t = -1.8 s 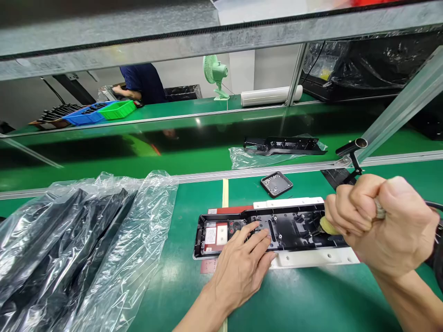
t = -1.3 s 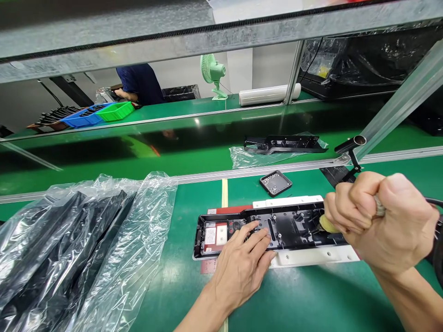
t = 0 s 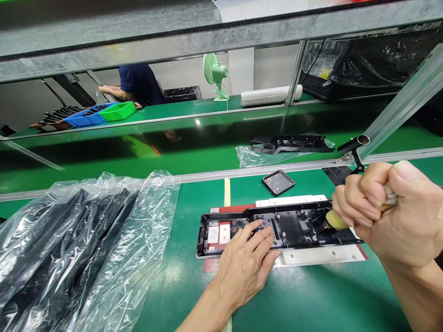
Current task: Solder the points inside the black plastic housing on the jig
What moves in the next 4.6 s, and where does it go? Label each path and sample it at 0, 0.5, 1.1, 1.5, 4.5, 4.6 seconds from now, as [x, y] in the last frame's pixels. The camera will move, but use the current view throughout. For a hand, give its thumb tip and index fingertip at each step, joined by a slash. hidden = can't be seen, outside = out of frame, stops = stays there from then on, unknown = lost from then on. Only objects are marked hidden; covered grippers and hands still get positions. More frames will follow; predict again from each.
yellow-handled soldering iron: [338, 218] [338, 219] [340, 219] [341, 220] [326, 194] [327, 194]
right hand: [377, 165]/[381, 202] [380, 165]/[379, 203] [385, 165]/[381, 204] [382, 167]/[380, 210] [384, 141]/[381, 171] [386, 143]/[383, 173]

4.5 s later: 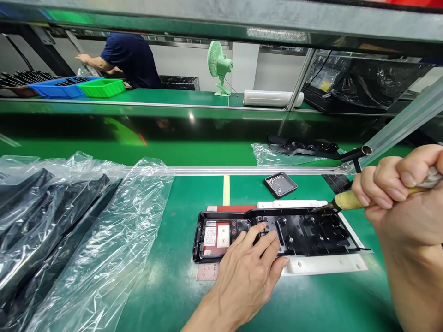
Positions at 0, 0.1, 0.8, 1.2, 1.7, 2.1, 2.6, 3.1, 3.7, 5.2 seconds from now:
yellow-handled soldering iron: [350, 200] [352, 200] [380, 206] [425, 215] [432, 216] [423, 218] [416, 219] [413, 218] [405, 217] [423, 202]
left hand: [284, 258]/[282, 242] [284, 259]/[282, 242] [275, 259]/[280, 243] [269, 258]/[278, 243] stops
right hand: [432, 147]/[422, 179] [433, 149]/[426, 181] outside/[431, 189] outside/[437, 202] outside/[442, 206] [438, 155]/[428, 207] [436, 158]/[423, 207] [442, 153]/[422, 205] outside/[415, 202] outside

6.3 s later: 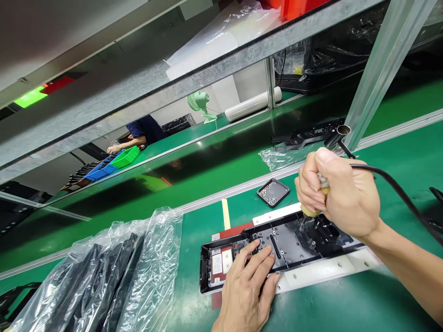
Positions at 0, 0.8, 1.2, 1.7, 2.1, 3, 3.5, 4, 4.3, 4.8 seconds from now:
left hand: [272, 276]/[277, 255] [270, 273]/[276, 256] [269, 274]/[276, 255] [268, 275]/[276, 256] [267, 276]/[275, 257] [271, 266]/[278, 256] [270, 279]/[272, 255] [275, 285]/[272, 251] [278, 285]/[274, 250] [272, 275]/[272, 251]
right hand: [323, 144]/[319, 186] [301, 150]/[306, 186] [299, 151]/[306, 185] [300, 152]/[304, 183] [300, 152]/[305, 182] [303, 147]/[309, 178] [298, 153]/[301, 182] [298, 154]/[306, 186] [297, 155]/[305, 187] [295, 161]/[303, 192]

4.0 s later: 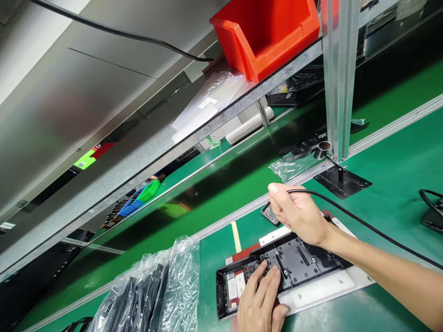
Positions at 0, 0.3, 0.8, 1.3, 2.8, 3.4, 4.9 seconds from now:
yellow-handled soldering iron: [293, 226] [291, 228] [292, 234] [293, 230] [286, 230] stops
left hand: [286, 307]/[280, 271] [289, 307]/[281, 270] [284, 297]/[281, 272] [280, 293]/[281, 273] [286, 297]/[282, 273] stops
right hand: [271, 187]/[285, 210] [269, 188]/[285, 211] [268, 193]/[284, 216] [270, 189]/[284, 212] [267, 193]/[285, 214] stops

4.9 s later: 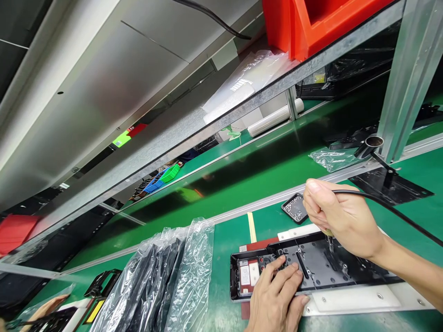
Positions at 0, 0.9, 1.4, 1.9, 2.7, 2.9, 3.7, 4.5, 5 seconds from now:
left hand: [305, 298]/[304, 274] [303, 298]/[304, 274] [303, 298]/[304, 274] [303, 299]/[304, 274] [307, 300]/[305, 274] [309, 301]/[305, 274] [312, 299]/[306, 273] stops
right hand: [308, 183]/[323, 212] [307, 183]/[323, 212] [307, 182]/[323, 211] [308, 180]/[324, 209] [313, 177]/[330, 209] [312, 173]/[329, 203] [320, 170]/[345, 198] unknown

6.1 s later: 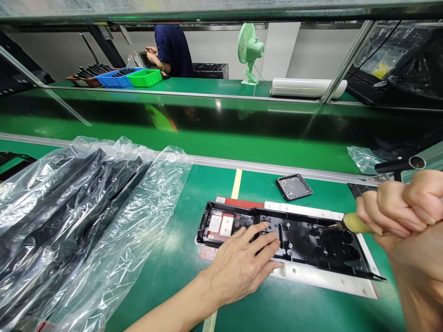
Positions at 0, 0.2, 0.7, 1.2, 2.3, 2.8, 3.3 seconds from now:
yellow-handled soldering iron: [358, 222] [358, 222] [358, 222] [357, 223] [365, 222] [409, 236] [406, 230]
right hand: outside/[432, 216] outside/[431, 217] outside/[430, 218] outside/[430, 217] outside/[435, 223] outside/[401, 219] outside/[413, 221]

